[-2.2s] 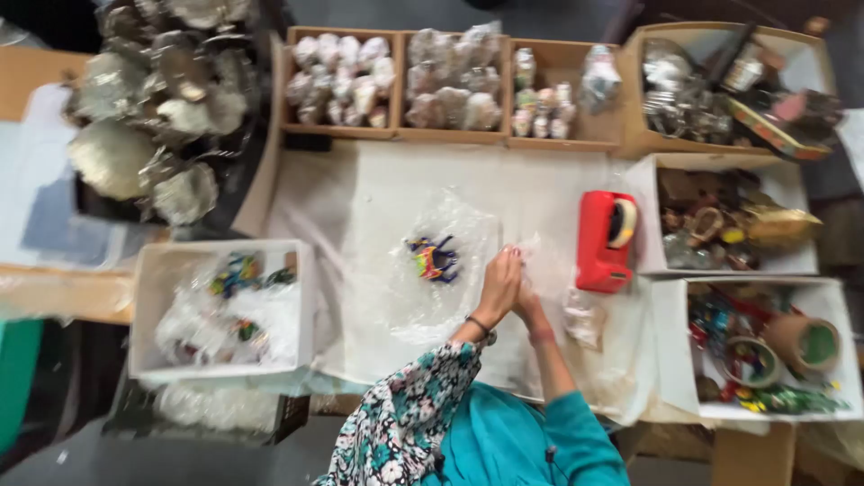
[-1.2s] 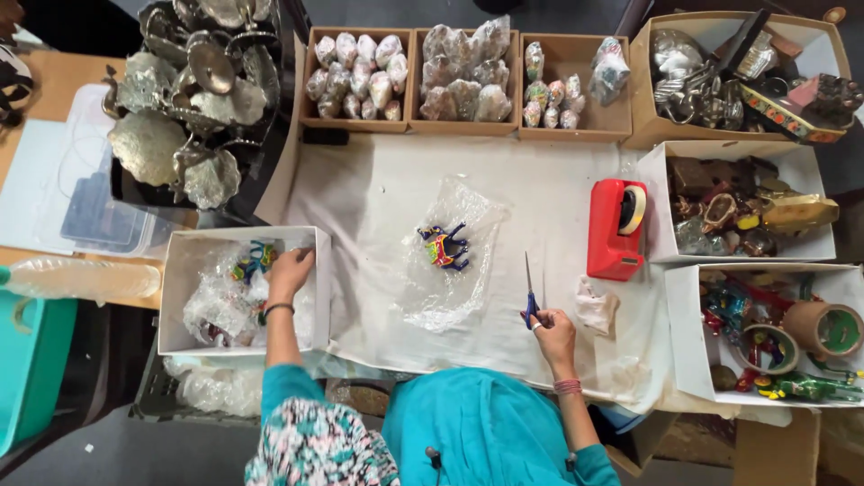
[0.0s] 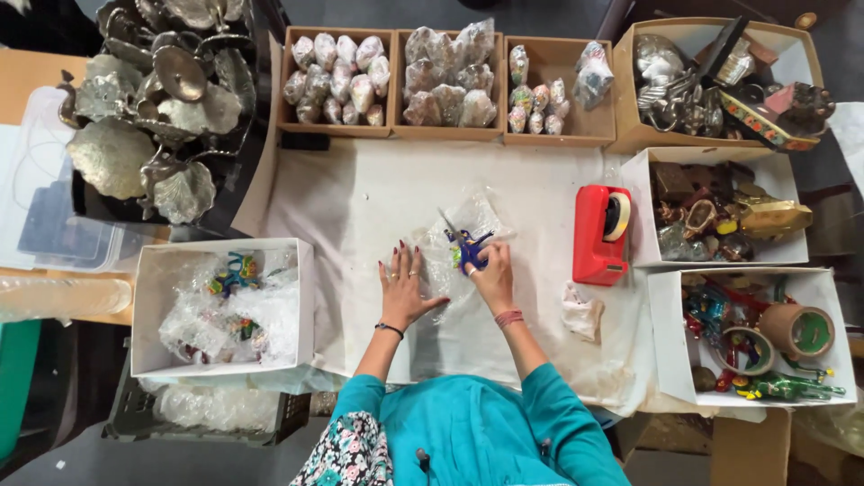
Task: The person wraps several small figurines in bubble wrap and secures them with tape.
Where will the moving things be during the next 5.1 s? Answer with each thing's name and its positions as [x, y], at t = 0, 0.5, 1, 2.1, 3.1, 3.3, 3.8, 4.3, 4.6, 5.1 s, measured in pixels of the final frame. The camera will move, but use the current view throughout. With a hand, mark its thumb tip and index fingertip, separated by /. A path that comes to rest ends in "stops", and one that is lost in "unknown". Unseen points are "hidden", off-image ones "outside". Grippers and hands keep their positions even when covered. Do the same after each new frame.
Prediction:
blue-handled scissors: [462, 243] [453, 269] [419, 309] [423, 311] [529, 265] [526, 260] [558, 264] [517, 212] stops
blue painted camel figurine: [466, 251] [453, 247] [424, 286] [429, 291] [431, 290] [431, 291] [430, 280] stops
clear bubble wrap sheet: [456, 246] [449, 254] [446, 262] [455, 273] [458, 284] [462, 283] [457, 279] [441, 280] stops
left hand: [449, 303]/[414, 251] [441, 326]/[393, 285] [422, 318]/[370, 300] [375, 304]/[375, 306] [430, 301]/[402, 275] [459, 311]/[435, 276] [514, 320]/[507, 272] [521, 316]/[513, 285] [517, 274]/[515, 242] [519, 277]/[517, 246]
right hand: [467, 265]/[482, 258] [459, 271]/[471, 271] [435, 309]/[439, 302] [436, 312]/[443, 306] [514, 267]/[531, 275] [522, 270]/[533, 271] [541, 265]/[551, 275] [517, 224]/[522, 224] [530, 226]/[533, 229] [521, 221]/[528, 226]

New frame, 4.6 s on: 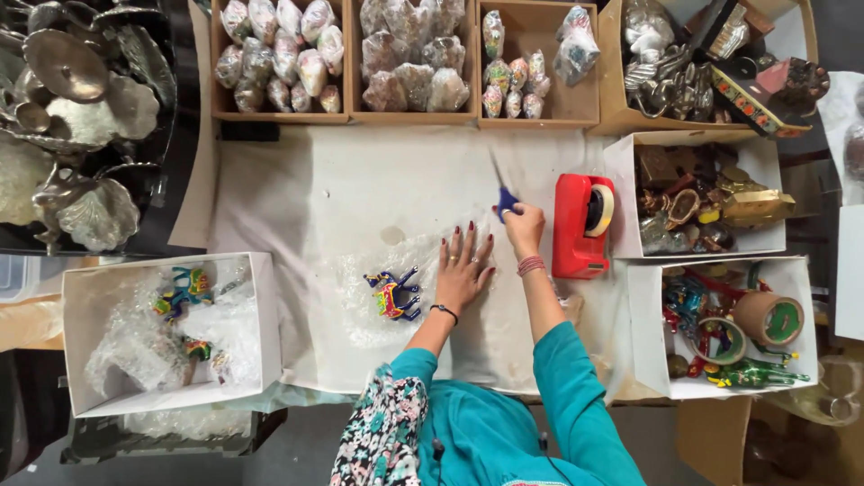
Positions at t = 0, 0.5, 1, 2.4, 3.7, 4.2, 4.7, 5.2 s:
blue-handled scissors: [504, 193] [498, 193] [579, 329] [463, 272] [474, 258] [494, 263] [453, 354] [448, 349]
clear bubble wrap sheet: [412, 283] [412, 283] [412, 283] [428, 290] [431, 287] [424, 287] stops
left hand: [494, 267]/[491, 234] [496, 269]/[493, 237] [499, 269]/[495, 235] [407, 344]/[364, 278] [364, 241]/[354, 235] [356, 266]/[333, 259] [451, 348]/[458, 351] [450, 340]/[450, 344]
right hand: [506, 209]/[510, 211] [497, 206]/[505, 210] [572, 341]/[582, 344] [463, 275]/[460, 248] [467, 260]/[474, 235] [498, 273]/[511, 270] [469, 375]/[475, 363] [465, 366]/[465, 345]

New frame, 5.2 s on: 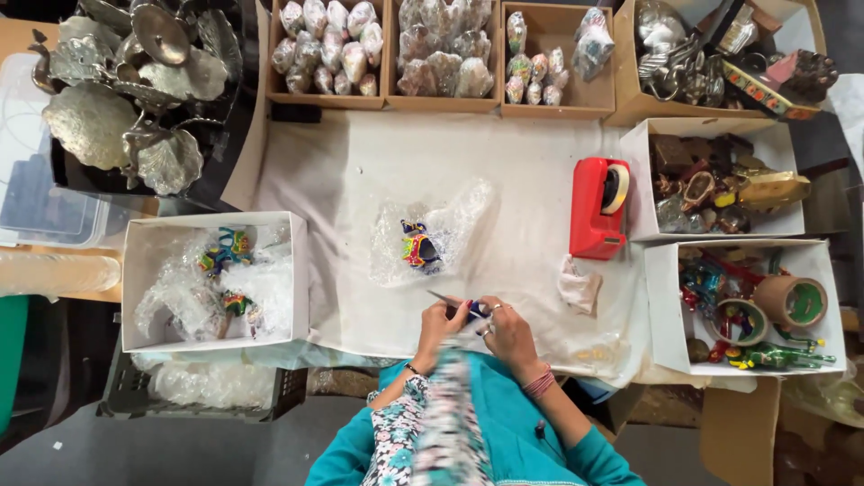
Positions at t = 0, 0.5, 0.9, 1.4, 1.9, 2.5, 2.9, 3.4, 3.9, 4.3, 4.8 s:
blue-handled scissors: [466, 305] [482, 300] [491, 308] [474, 312] [445, 296] [440, 297] [436, 297] [427, 295] [423, 291] [429, 302] [437, 314]
left hand: [467, 302]/[467, 309] [429, 305]/[423, 294] [421, 288]/[415, 297] [415, 290]/[400, 294] [412, 294]/[397, 298] [410, 296]/[393, 300] [409, 297]/[392, 301] [409, 298]/[392, 301] [412, 302]/[394, 304] [412, 318]/[393, 318] [352, 366]/[354, 354]
right hand: [481, 323]/[482, 302] [486, 308]/[487, 291] [505, 321]/[501, 312] [486, 315]/[485, 320] [456, 295]/[461, 301] [451, 299]/[454, 303] [448, 301]/[449, 305] [434, 298]/[441, 299] [427, 291]/[438, 299] [436, 304]/[440, 309] [450, 320]/[442, 313]

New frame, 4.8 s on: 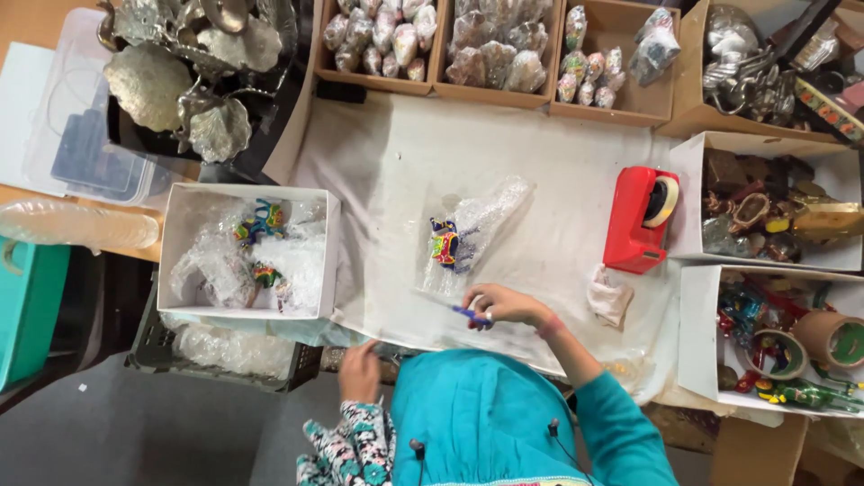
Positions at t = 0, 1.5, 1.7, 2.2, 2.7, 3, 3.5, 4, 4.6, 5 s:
blue-handled scissors: [462, 312] [565, 202] [579, 187] [609, 204] [599, 220] [477, 213] [507, 215] [595, 246] [610, 244] [544, 260]
blue painted camel figurine: [447, 244] [447, 244] [447, 244] [478, 207] [482, 215] [473, 208] [501, 207] [512, 207] stops
clear bubble wrap sheet: [470, 236] [482, 233] [491, 219] [511, 205] [510, 216] [507, 209] [507, 209] [537, 203] stops
left hand: [371, 352]/[374, 340] [422, 198]/[415, 200] [424, 180]/[418, 184] [501, 226]/[494, 195] [437, 215]/[409, 200] [441, 215]/[420, 201] [443, 214]/[425, 201] [530, 227]/[522, 196] [557, 240]/[525, 188] [541, 258]/[540, 232]
right hand: [475, 320]/[467, 311] [549, 209]/[571, 201] [563, 191]/[579, 188] [579, 204]/[596, 209] [576, 218]/[600, 216] [470, 225]/[485, 209] [493, 222]/[510, 210] [567, 235]/[579, 239] [583, 237]/[597, 236] [527, 269]/[538, 269]

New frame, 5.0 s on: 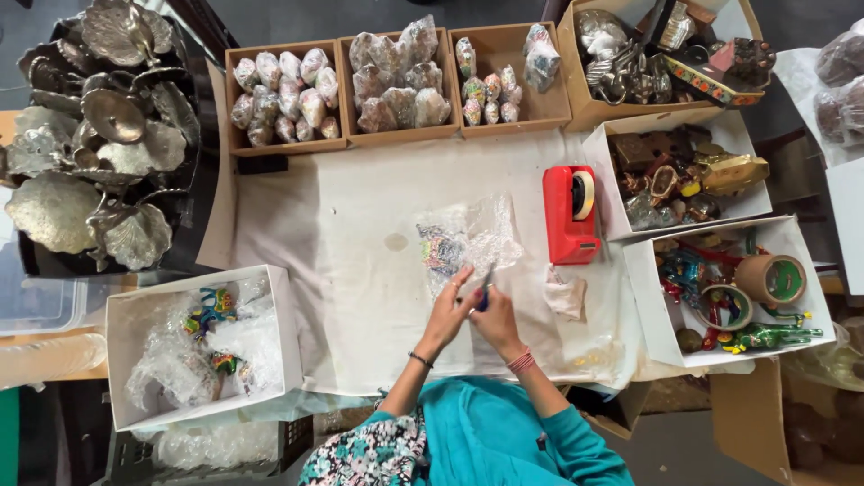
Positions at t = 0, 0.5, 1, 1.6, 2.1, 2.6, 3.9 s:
blue-handled scissors: [483, 292] [551, 318] [614, 324] stops
blue painted camel figurine: [440, 250] [440, 250] [440, 249] [431, 286] [427, 291] [479, 247] [450, 271]
clear bubble wrap sheet: [467, 243] [466, 246] [466, 246] [442, 260] [437, 286] hidden [441, 259]
left hand: [476, 292]/[470, 267] [423, 285]/[422, 277] [444, 242]/[417, 239] [426, 304]/[402, 305] [387, 325]/[387, 320] [368, 226]/[369, 217] [433, 303]/[416, 265]
right hand: [470, 304]/[481, 302] [542, 329]/[554, 317] [563, 291]/[580, 279] [449, 281]/[449, 276] [426, 312]/[438, 278] [473, 265]/[482, 246] [456, 292]/[459, 264]

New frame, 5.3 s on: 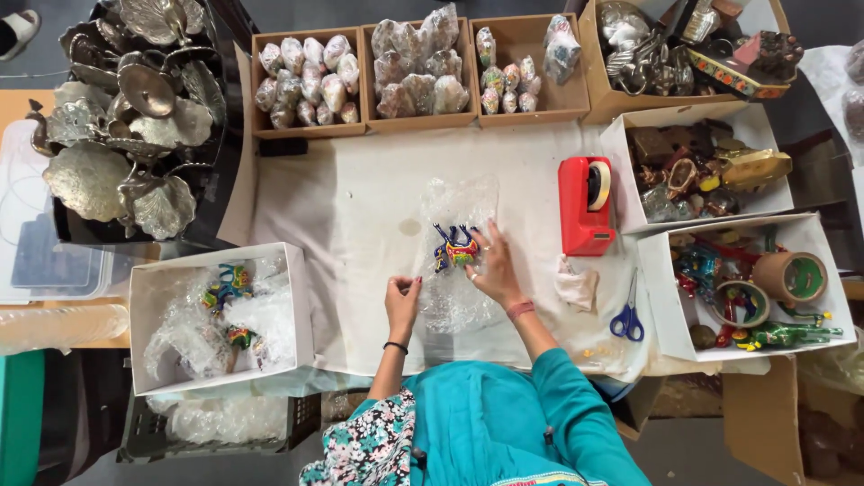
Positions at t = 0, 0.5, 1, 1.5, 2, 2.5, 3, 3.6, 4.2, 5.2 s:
clear bubble wrap sheet: [455, 254] [458, 253] [460, 254] [458, 250] [457, 226] [459, 222] [461, 222] [458, 230] [455, 229] [449, 236]
left hand: [418, 278]/[410, 282] [408, 256]/[401, 255] [423, 317]/[413, 281] [445, 321]/[444, 316] [417, 221]/[419, 224] [434, 222]/[423, 213] [410, 215]/[410, 214] [456, 259]/[457, 236] [463, 264]/[456, 235] [465, 267]/[466, 235]
right hand: [466, 266]/[472, 231] [491, 287]/[501, 286] [508, 291]/[504, 279] [502, 304]/[498, 285] [490, 228]/[489, 230] [482, 231]/[494, 226] [448, 258]/[457, 226] [462, 263]/[458, 234] [471, 270]/[466, 235] [461, 187]/[461, 186]

